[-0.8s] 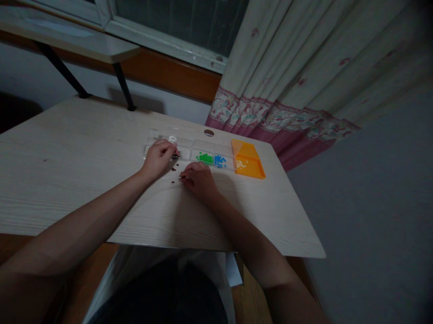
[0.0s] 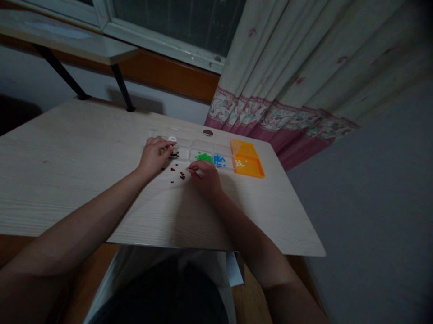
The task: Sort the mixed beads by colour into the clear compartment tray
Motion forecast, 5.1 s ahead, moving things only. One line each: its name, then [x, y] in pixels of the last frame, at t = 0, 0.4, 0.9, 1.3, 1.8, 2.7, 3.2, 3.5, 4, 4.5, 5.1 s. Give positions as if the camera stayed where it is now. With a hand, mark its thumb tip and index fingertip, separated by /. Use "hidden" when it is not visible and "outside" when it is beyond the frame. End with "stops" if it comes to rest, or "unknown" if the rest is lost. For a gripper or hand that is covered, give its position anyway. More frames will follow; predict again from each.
dark brown bead: [189, 169] [190, 167] [190, 166] [186, 158] [176, 151] [176, 151] [175, 149] hidden hidden hidden hidden
dark brown bead: hidden hidden hidden hidden hidden [186, 178] [185, 177] [186, 178] [186, 178] [189, 169] [188, 163]
left hand: [173, 148]/[176, 145] [172, 147]/[176, 143] [191, 166]/[190, 172] [185, 157]/[184, 161] [174, 148]/[173, 152] [175, 149]/[174, 152] [175, 145]/[174, 151] [172, 145]/[173, 143] [171, 144]/[174, 141] [187, 162]/[186, 166] [187, 162]/[186, 165]
right hand: [191, 170]/[188, 170] [192, 168]/[188, 167] [189, 167]/[190, 167] [188, 169]/[188, 165] [184, 179]/[183, 176] [190, 172]/[188, 173] [188, 179]/[188, 179] [188, 177]/[188, 177] [188, 180]/[188, 179] [190, 170]/[190, 171] [192, 167]/[191, 166]

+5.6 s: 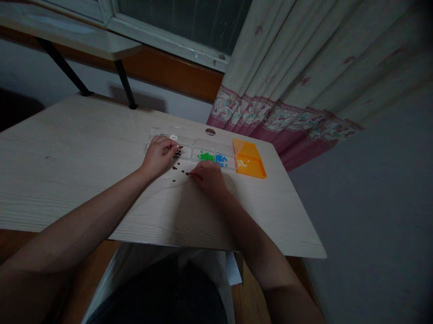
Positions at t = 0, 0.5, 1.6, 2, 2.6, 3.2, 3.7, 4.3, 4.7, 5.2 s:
dark brown bead: [189, 174] [191, 172] [191, 164] [188, 157] [180, 147] hidden hidden hidden hidden hidden
dark brown bead: hidden [186, 174] [186, 174] [186, 174] [186, 174] [186, 174] [191, 162] [185, 151] [180, 148] hidden
left hand: [179, 147]/[178, 150] [175, 144]/[172, 147] [191, 163]/[190, 167] [188, 158]/[188, 161] [179, 147]/[177, 149] [173, 144]/[175, 143] [191, 162]/[190, 166] [184, 151]/[184, 153] [180, 148]/[179, 149] [176, 144]/[175, 148]
right hand: [192, 175]/[191, 175] [193, 173]/[192, 175] [194, 165]/[193, 166] [194, 166]/[192, 165] [190, 174]/[188, 176] [188, 175]/[187, 174] [194, 165]/[192, 164] [190, 170]/[189, 165] [186, 174]/[184, 173] [189, 171]/[188, 172]

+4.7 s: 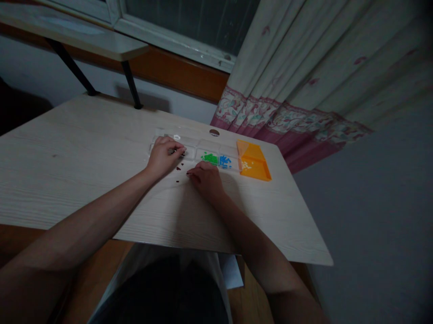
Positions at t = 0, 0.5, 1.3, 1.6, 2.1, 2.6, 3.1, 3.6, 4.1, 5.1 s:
dark brown bead: [187, 172] [191, 172] [197, 163] [197, 161] [185, 146] [185, 147] [186, 148] [183, 147] hidden hidden
dark brown bead: hidden hidden hidden hidden hidden [183, 171] [184, 173] [185, 173] [190, 166] [182, 145]
left hand: [184, 149]/[183, 150] [180, 145]/[179, 148] [197, 162]/[195, 168] [196, 162]/[196, 165] [183, 144]/[185, 148] [183, 145]/[185, 149] [183, 146]/[185, 150] [183, 147]/[182, 150] [179, 145]/[182, 144] [182, 143]/[182, 151]
right hand: [190, 175]/[188, 173] [193, 173]/[192, 173] [198, 166]/[198, 164] [198, 166]/[197, 162] [185, 177]/[182, 167] [189, 176]/[186, 171] [188, 176]/[187, 175] [186, 174]/[187, 175] [193, 169]/[192, 169] [182, 176]/[184, 163]

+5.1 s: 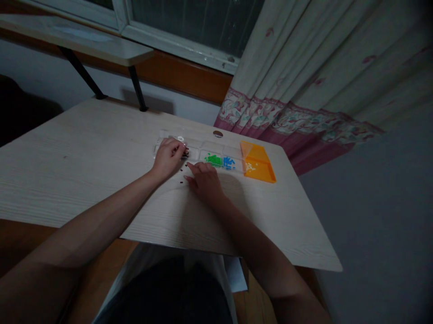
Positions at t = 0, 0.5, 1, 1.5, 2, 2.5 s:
dark brown bead: [186, 166] [189, 173] [196, 170] [198, 170] stops
left hand: [186, 144]/[186, 152] [187, 146]/[186, 154] [186, 147]/[185, 151] [183, 148]/[180, 149] [196, 160]/[197, 164] [201, 164]/[198, 170]
right hand: [186, 177]/[188, 164] [190, 176]/[190, 173] [197, 169]/[198, 171] [200, 169]/[200, 171] [200, 167]/[200, 168] [201, 169]/[199, 167]

